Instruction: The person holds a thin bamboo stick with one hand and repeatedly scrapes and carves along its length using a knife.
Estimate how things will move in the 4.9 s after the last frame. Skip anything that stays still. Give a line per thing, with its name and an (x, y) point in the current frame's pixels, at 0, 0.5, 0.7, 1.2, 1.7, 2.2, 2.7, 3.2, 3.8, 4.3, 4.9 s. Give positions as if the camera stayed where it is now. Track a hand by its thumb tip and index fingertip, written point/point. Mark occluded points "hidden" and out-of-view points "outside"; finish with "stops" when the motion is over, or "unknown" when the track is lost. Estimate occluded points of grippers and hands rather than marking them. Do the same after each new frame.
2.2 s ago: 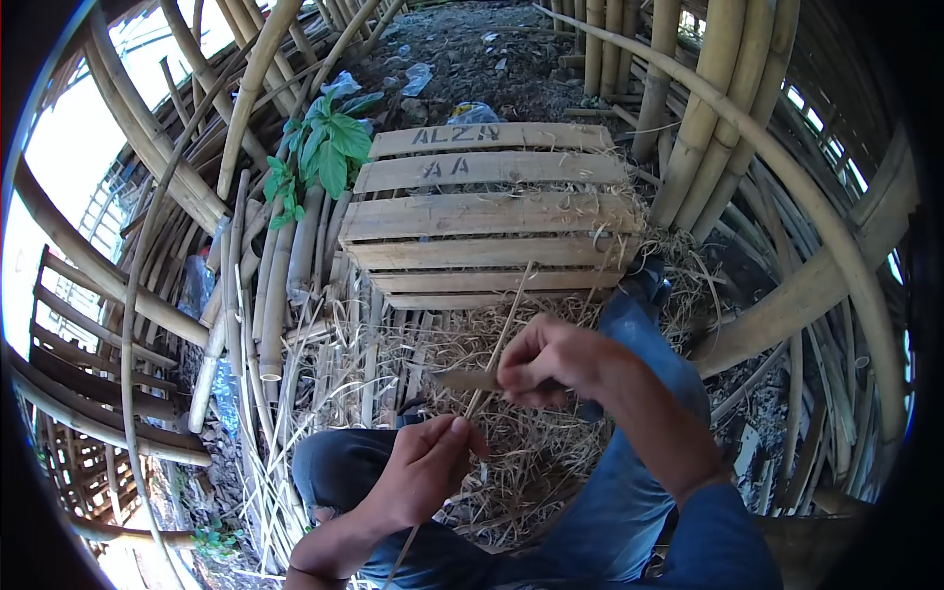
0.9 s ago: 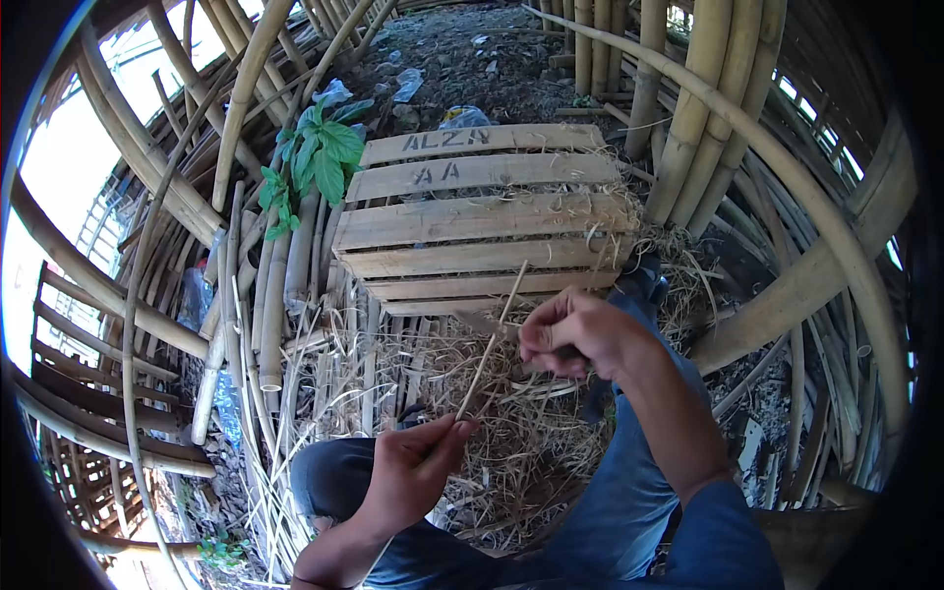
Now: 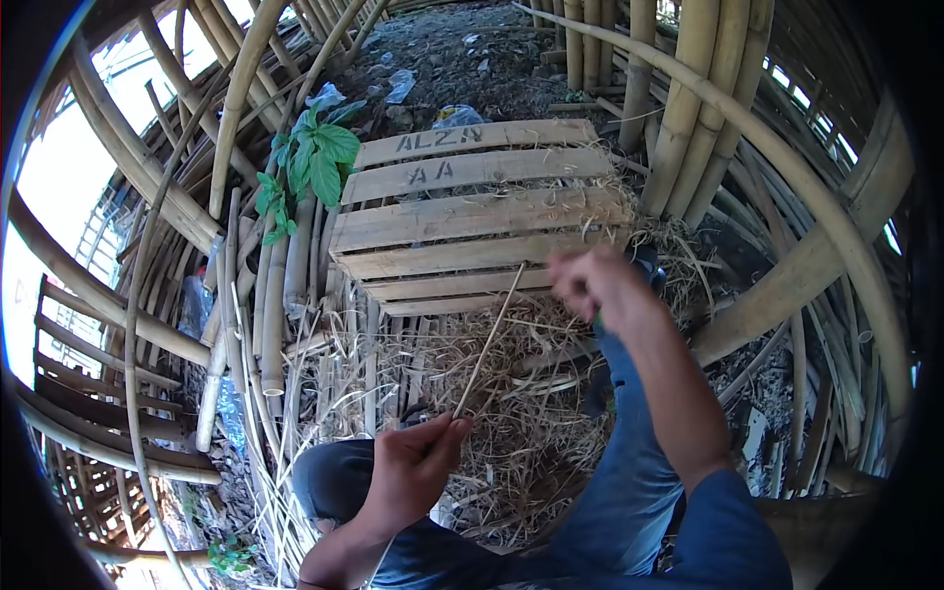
thin bamboo stick: (457, 410) (446, 400) (446, 402) (449, 404) (443, 396) (446, 404) stops
knife with green handle: (558, 271) (514, 313) (520, 304) (532, 301) (487, 356) (531, 284) (526, 296) (527, 306) (539, 292) (574, 262) (558, 287)
left hand: (464, 430)/(472, 428) (455, 418)/(453, 404) (456, 419)/(454, 406) (459, 422)/(458, 412) (447, 410)/(463, 413) (450, 417)/(461, 422) (457, 425)/(468, 432) (459, 428)/(470, 435) (462, 426)/(470, 439) (451, 421)/(469, 438) (459, 423)/(463, 425)
right hand: (555, 270)/(555, 276) (510, 313)/(516, 334) (510, 320)/(517, 338) (531, 293)/(535, 310) (490, 346)/(497, 364) (528, 301)/(527, 312) (525, 303)/(530, 323) (529, 314)/(532, 329) (519, 333)/(533, 348) (562, 258)/(563, 277) (552, 274)/(559, 298)

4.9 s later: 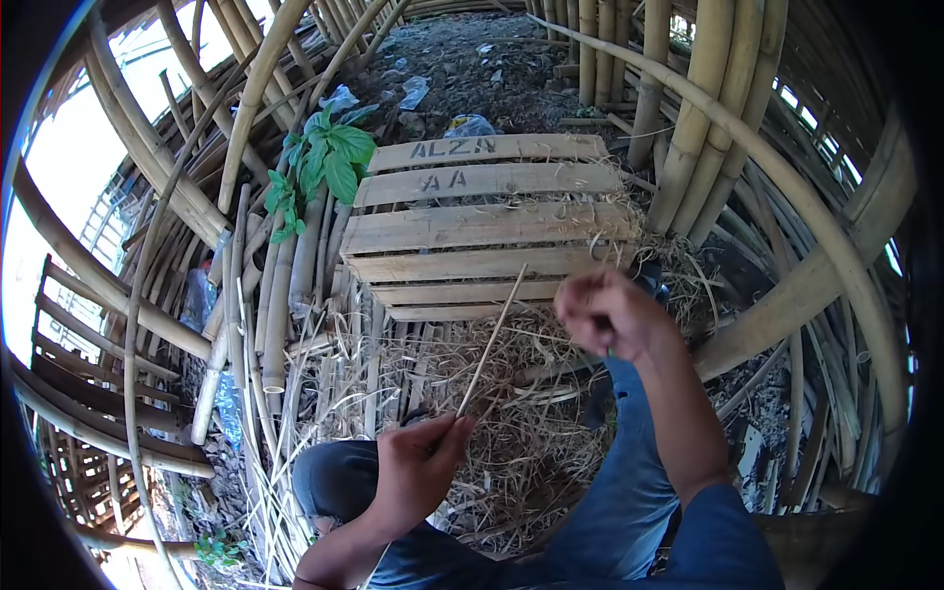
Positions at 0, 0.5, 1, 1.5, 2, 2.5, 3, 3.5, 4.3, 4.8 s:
thin bamboo stick: (460, 412) (463, 414) (463, 414) (460, 412) (461, 409) (459, 408) (465, 406) (470, 404) (494, 377) (483, 368)
knife with green handle: (569, 298) (596, 275) (597, 277) (555, 308) (537, 334) (562, 308) (589, 281) (534, 318) (579, 306) (478, 411)
right hand: (564, 285)/(569, 309) (588, 248)/(580, 273) (584, 248)/(577, 267) (547, 300)/(553, 326) (545, 307)/(552, 329) (561, 284)/(562, 299) (576, 268)/(576, 284) (506, 314)/(503, 324) (572, 253)/(552, 283) (476, 412)/(484, 433)

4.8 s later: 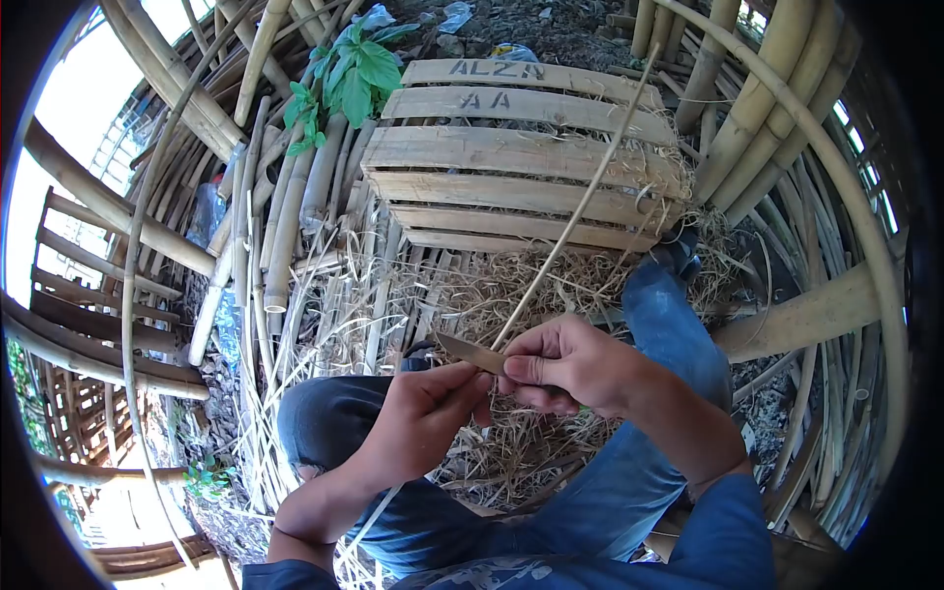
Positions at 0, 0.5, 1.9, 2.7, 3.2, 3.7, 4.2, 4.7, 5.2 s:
thin bamboo stick: (516, 313) (491, 331) (492, 333) (509, 330) (514, 336) (518, 339) (501, 349) (493, 323) (496, 321)
knife with green handle: (504, 364) (529, 322) (599, 259) (597, 256) (653, 227) (641, 230) (626, 237) (566, 235) (541, 262)
left hand: (484, 382)/(494, 399) (473, 378)/(489, 380) (473, 377)/(482, 375) (477, 391)/(488, 392) (472, 394)/(484, 395) (476, 406)/(484, 405) (457, 407)/(471, 405) (472, 366)/(499, 364) (484, 369)/(511, 372)
right hand: (503, 366)/(507, 391) (524, 328)/(522, 349) (601, 255)/(596, 274) (592, 259)/(592, 280) (649, 219)/(640, 239) (638, 221)/(633, 238) (627, 228)/(629, 253) (555, 250)/(572, 238) (539, 267)/(554, 264)

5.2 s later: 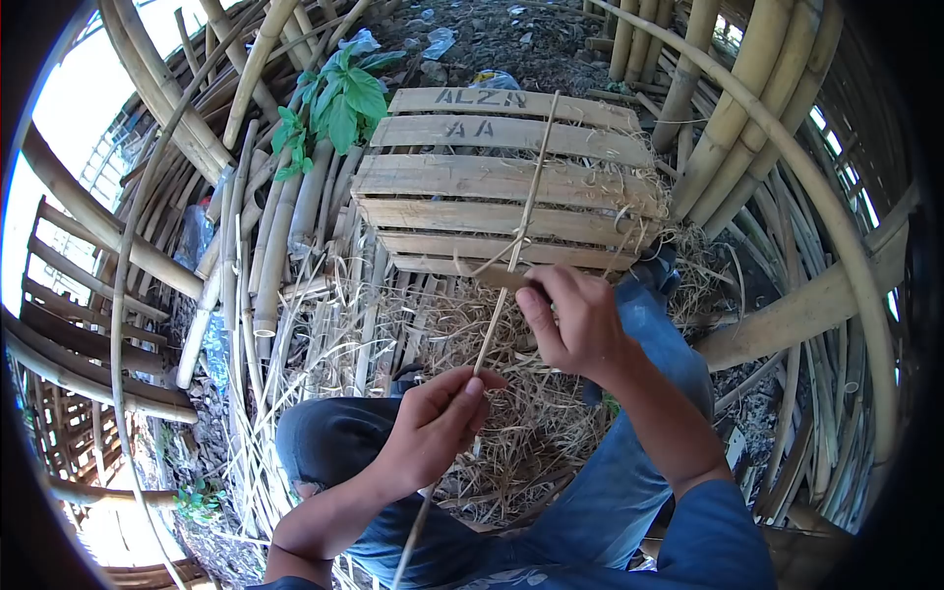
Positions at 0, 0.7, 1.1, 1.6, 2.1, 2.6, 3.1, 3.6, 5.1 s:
thin bamboo stick: (488, 338) (475, 359) (442, 347) (460, 341) (420, 337) (427, 338) (428, 337) (422, 332) (482, 340)
knife with green handle: (528, 282) (532, 271) (643, 217) (531, 292) (575, 306) (568, 313) (575, 295) (511, 348) (526, 274)
left hand: (479, 383)/(504, 385) (471, 391)/(483, 399) (439, 387)/(454, 394) (449, 388)/(460, 393) (419, 370)/(437, 381) (424, 371)/(441, 380) (425, 372)/(441, 379) (457, 373)/(442, 360) (469, 388)/(479, 384)
right hand: (527, 286)/(541, 283) (530, 275)/(548, 274) (638, 204)/(633, 216) (512, 290)/(534, 298) (556, 321)/(574, 313) (565, 308)/(611, 313) (534, 305)/(596, 299) (487, 354)/(538, 345) (518, 289)/(554, 298)

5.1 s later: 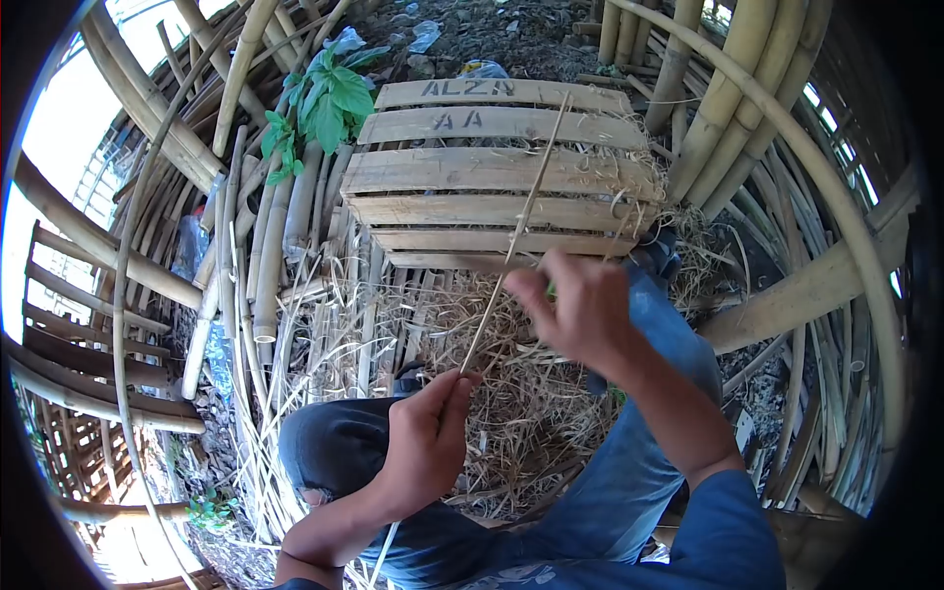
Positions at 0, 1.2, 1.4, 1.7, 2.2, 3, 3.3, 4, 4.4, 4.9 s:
thin bamboo stick: (478, 338) (469, 356) (468, 358) (464, 344) (464, 355) (471, 357) (476, 353) (486, 351) (524, 325) (500, 325)
knife with green handle: (519, 267) (532, 238) (538, 231) (524, 265) (512, 279) (541, 243) (522, 277) (566, 259) (625, 229) (513, 314)
left hand: (466, 387)/(477, 382) (450, 411)/(462, 422) (451, 412)/(461, 419) (448, 397)/(468, 411) (442, 393)/(472, 415) (450, 402)/(478, 421) (454, 406)/(481, 424) (467, 399)/(492, 415) (478, 398)/(500, 401) (467, 391)/(487, 391)
right hand: (511, 283)/(550, 291) (520, 245)/(548, 269) (520, 249)/(549, 270) (505, 285)/(536, 299) (504, 281)/(542, 291) (523, 259)/(550, 282) (527, 263)/(548, 275) (538, 262)/(530, 293) (585, 217)/(579, 235) (508, 321)/(524, 328)

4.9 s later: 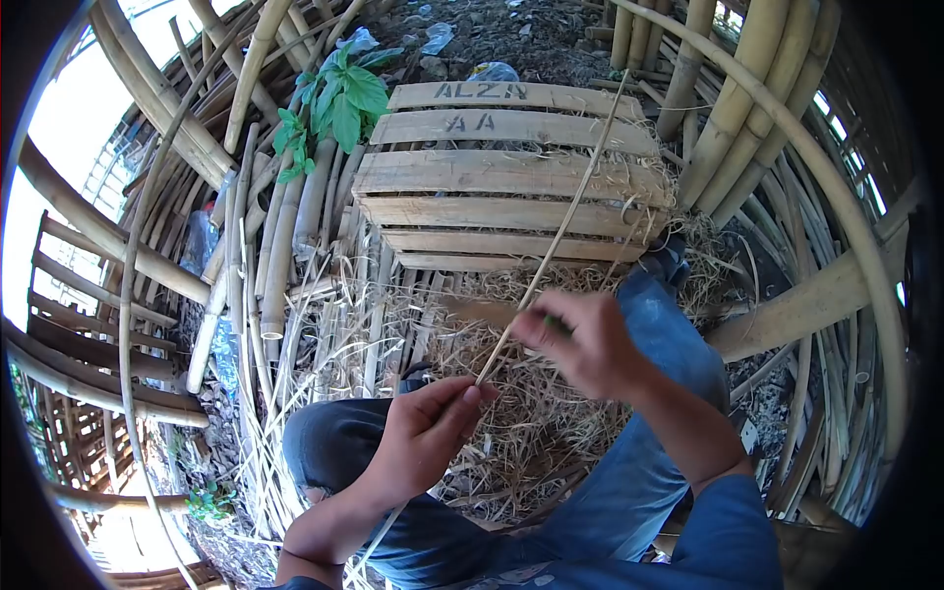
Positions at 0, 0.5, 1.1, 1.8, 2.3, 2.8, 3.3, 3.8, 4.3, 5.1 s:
knife with green handle: (522, 317) (522, 335) (559, 285) (586, 269) (582, 267) (585, 259) (594, 249) (597, 250) (601, 247) (574, 254)
left hand: (474, 393)/(494, 394) (470, 399)/(489, 398) (469, 406)/(487, 407) (469, 413)/(487, 413) (472, 416)/(489, 415) (470, 417)/(487, 416) (470, 417)/(488, 417) (471, 418)/(489, 421) (463, 408)/(489, 422) (469, 393)/(494, 403)
right hand: (518, 324)/(533, 332) (517, 349)/(531, 360) (550, 299)/(562, 322) (581, 262)/(591, 289) (582, 274)/(581, 287) (579, 267)/(589, 293) (587, 259)/(598, 286) (590, 253)/(599, 282) (599, 241)/(603, 276) (579, 245)/(568, 270)

